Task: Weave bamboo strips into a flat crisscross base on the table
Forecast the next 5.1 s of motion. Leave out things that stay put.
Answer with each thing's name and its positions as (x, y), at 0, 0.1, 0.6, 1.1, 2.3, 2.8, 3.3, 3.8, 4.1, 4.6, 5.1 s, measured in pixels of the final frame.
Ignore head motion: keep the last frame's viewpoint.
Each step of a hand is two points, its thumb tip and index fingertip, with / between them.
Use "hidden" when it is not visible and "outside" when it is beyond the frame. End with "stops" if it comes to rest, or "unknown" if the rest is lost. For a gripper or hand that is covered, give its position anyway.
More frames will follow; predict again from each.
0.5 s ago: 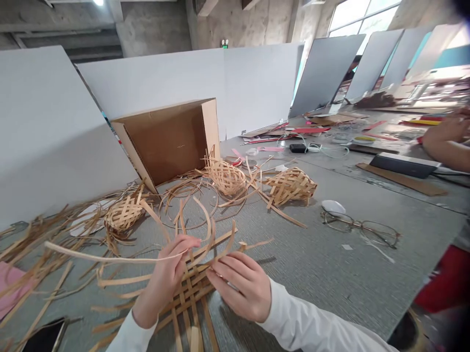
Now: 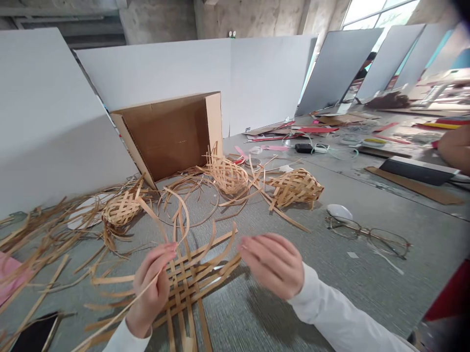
long bamboo strip: (172, 254) (177, 260) (172, 271) (204, 246) (199, 250) (197, 247) (193, 240) (188, 236) (188, 238) (189, 223) (211, 235)
left hand: (161, 262)/(176, 253) (166, 267)/(181, 257) (170, 264)/(187, 259) (201, 241)/(211, 247) (203, 247)/(207, 239) (202, 246)/(203, 241) (195, 244)/(195, 237) (189, 245)/(190, 230) (188, 246)/(191, 231) (190, 243)/(184, 234) (196, 244)/(203, 239)
right hand: (252, 255)/(237, 248) (231, 283)/(219, 274) (178, 336)/(174, 285) (175, 338)/(174, 288) (179, 335)/(178, 290) (179, 335)/(178, 292) (179, 335)/(179, 293) (180, 336)/(177, 292) (179, 336)/(175, 292) (179, 336)/(174, 290) (177, 335)/(174, 287)

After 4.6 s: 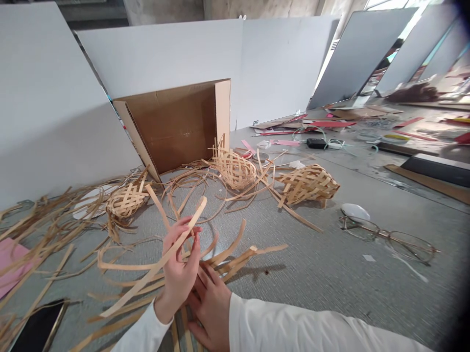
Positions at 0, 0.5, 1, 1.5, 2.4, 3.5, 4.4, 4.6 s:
long bamboo strip: (195, 218) (218, 231) (233, 244) (234, 246) (234, 258) (262, 221) stops
left hand: (196, 239)/(190, 230) (202, 241)/(210, 235) (190, 245)/(212, 236) (184, 276)/(199, 254) (191, 280)/(205, 263) (217, 260)/(222, 263) (219, 262)/(226, 259) (223, 264)/(227, 258)
right hand: (183, 330)/(178, 284) (181, 330)/(178, 281) (181, 328)/(178, 282) (183, 328)/(181, 282) (238, 272)/(231, 271) (262, 238)/(256, 234) stops

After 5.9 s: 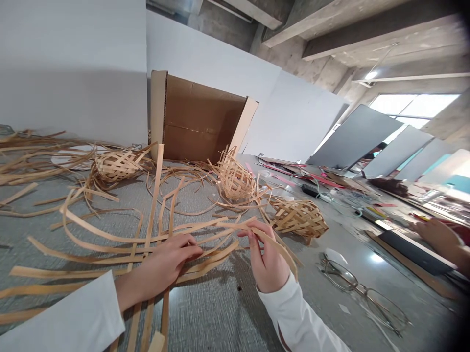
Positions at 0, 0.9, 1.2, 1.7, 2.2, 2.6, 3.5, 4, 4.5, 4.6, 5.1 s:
long bamboo strip: (250, 229) (248, 230) (249, 230) (248, 229) (244, 230) (237, 233) (238, 235) (239, 234) (241, 234) (242, 234) (245, 233)
left hand: (190, 256)/(206, 259) (193, 249)/(196, 255) (191, 244)/(190, 244) (189, 252)/(195, 256) (187, 252)/(194, 255) (184, 253)/(193, 254) (195, 255)/(196, 256) (192, 249)/(194, 254) (191, 253)/(191, 253) (191, 252)/(192, 252) (183, 255)/(189, 254)
right hand: (253, 233)/(245, 229) (251, 235)/(245, 229) (252, 235)/(245, 229) (253, 234)/(243, 233) (248, 236)/(237, 230) (240, 238)/(230, 229) (241, 239)/(234, 233) (244, 238)/(235, 234) (244, 238)/(236, 231) stops

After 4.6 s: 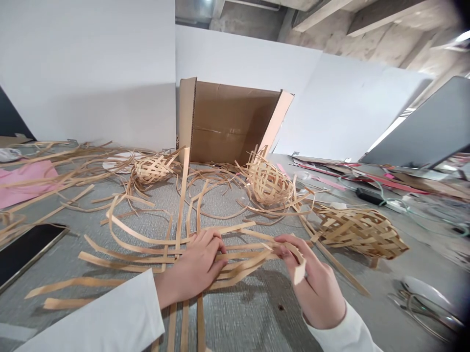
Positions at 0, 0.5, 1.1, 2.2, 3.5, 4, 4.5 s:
long bamboo strip: (282, 244) (285, 243) (292, 239) (288, 254) (280, 246) (274, 238) (279, 252)
crisscross bamboo strip base: (181, 261) (182, 262) (180, 262) (178, 269) (179, 268) (179, 271) (179, 274)
left hand: (223, 258)/(224, 258) (214, 260)/(221, 260) (206, 258)/(218, 259) (193, 301)/(219, 279) (207, 304)/(222, 279) (199, 303)/(221, 275) (200, 305)/(219, 277)
right hand: (286, 249)/(275, 240) (287, 249)/(274, 240) (293, 240)/(281, 238) (275, 251)/(279, 251) (246, 254)/(249, 268) (253, 251)/(250, 263) (259, 250)/(255, 261)

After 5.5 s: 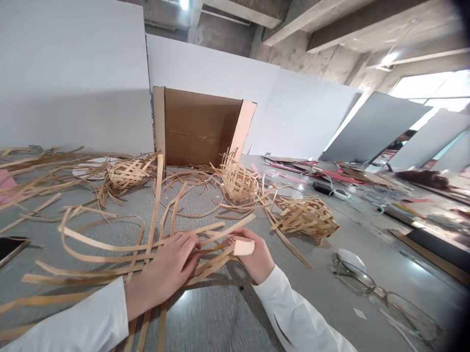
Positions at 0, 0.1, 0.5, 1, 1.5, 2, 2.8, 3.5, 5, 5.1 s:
long bamboo strip: (239, 240) (243, 241) (242, 235) (245, 227) (248, 226) (239, 237) (237, 236) (233, 247) (236, 245) (237, 243)
left hand: (195, 251)/(202, 248) (195, 255)/(203, 255) (195, 257)/(203, 255) (196, 256)/(207, 254) (197, 259)/(206, 256) (193, 255)/(204, 250) (168, 232)/(174, 233) (173, 232)/(178, 235) stops
right hand: (228, 239)/(226, 235) (227, 239)/(225, 238) (232, 231)/(228, 234) (247, 223)/(238, 223) (249, 223)/(241, 227) (240, 233)/(239, 236) (240, 235)/(238, 235) (234, 242)/(233, 254) (236, 239)/(236, 234) (237, 237)/(236, 231)

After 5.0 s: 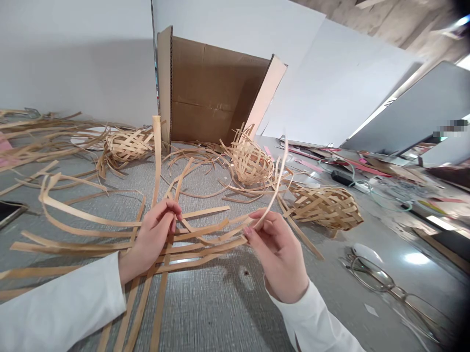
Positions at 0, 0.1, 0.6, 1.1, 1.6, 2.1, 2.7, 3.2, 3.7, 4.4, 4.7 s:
long bamboo strip: (245, 232) (247, 230) (244, 236) (245, 254) (207, 278) (209, 273) (205, 277) (181, 283) (183, 270) (177, 268) (174, 271)
left hand: (174, 215)/(180, 215) (174, 215)/(180, 215) (175, 215)/(181, 217) (175, 216)/(181, 216) (179, 218)/(186, 222) (197, 248)/(202, 252) (201, 237)/(200, 243) (206, 247)/(207, 240) (170, 260)/(186, 227) (170, 264)/(186, 231) (171, 267)/(186, 232)
right hand: (247, 226)/(247, 221) (249, 224)/(247, 216) (246, 234)/(241, 232) (249, 247)/(243, 258) (210, 278)/(208, 285) (207, 272)/(209, 276) (207, 275)/(203, 279) (185, 287)/(179, 290) (189, 284)/(178, 278) (173, 285)/(168, 286) (167, 291)/(163, 292)

